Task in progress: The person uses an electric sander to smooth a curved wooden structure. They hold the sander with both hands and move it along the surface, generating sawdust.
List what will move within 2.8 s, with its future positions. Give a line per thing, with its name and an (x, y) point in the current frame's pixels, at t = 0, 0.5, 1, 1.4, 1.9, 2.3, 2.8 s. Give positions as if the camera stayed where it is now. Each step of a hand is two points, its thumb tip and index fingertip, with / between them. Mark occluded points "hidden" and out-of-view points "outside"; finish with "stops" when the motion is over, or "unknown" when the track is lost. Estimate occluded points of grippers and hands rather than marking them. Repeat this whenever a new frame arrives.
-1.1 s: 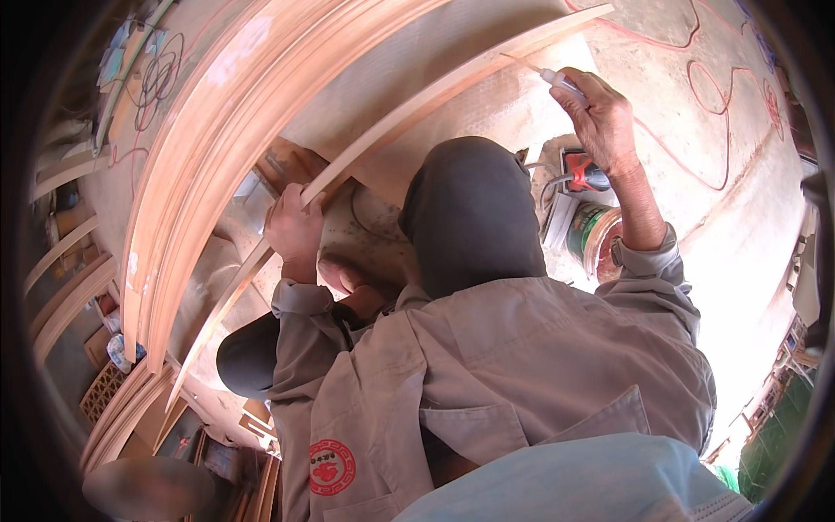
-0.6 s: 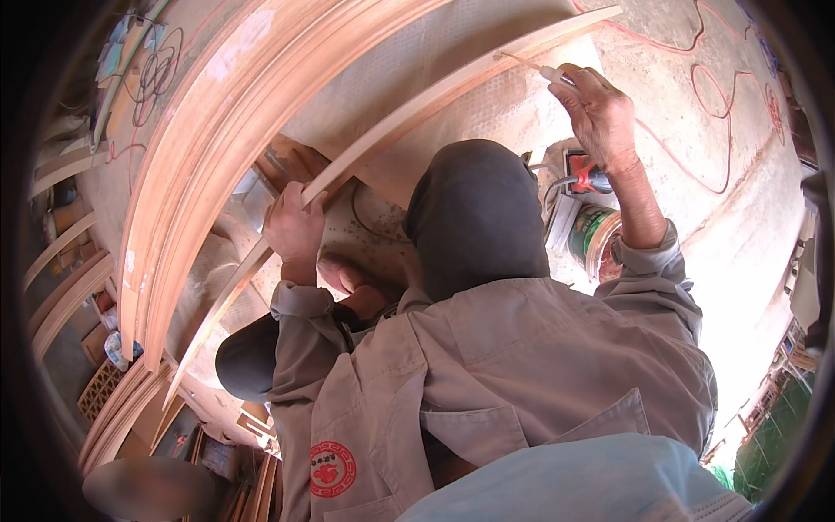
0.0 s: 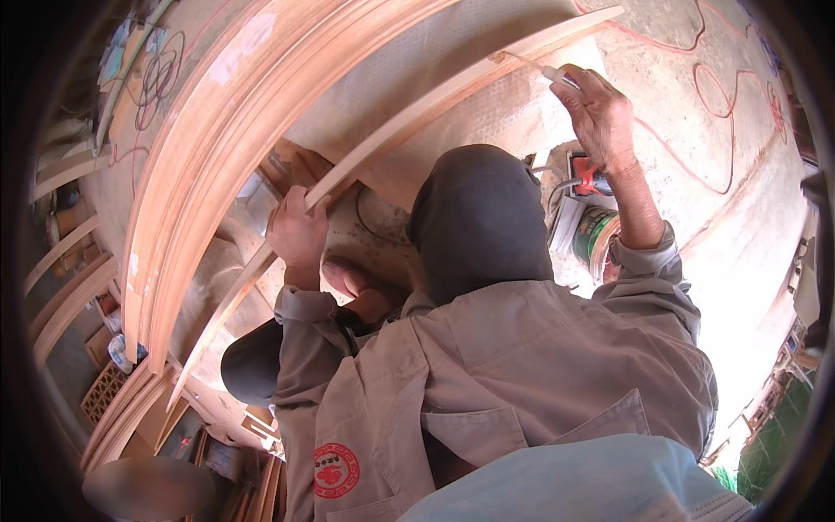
small white glue bottle: (560, 78) (586, 89) (668, 154) (633, 157) (637, 160) hidden hidden
long curved wooden plank: (337, 176) (337, 174) (340, 151) (329, 154) (324, 160) (331, 167) (333, 168)
red and black electric sander: (588, 175) (588, 175) (588, 175) (588, 175) (588, 175) (585, 169) (667, 174)
left hand: (324, 198)/(306, 196) (322, 196)/(304, 194) (310, 194)/(288, 189) (302, 196)/(279, 194) (302, 202)/(281, 201) (321, 190)/(298, 185) (331, 179)/(312, 176)
right hand: (553, 85)/(561, 69) (582, 88)/(575, 86) (658, 155)/(660, 144) (626, 154)/(627, 151) (621, 154)/(628, 165) (587, 160)/(615, 173) (663, 170)/(695, 176)

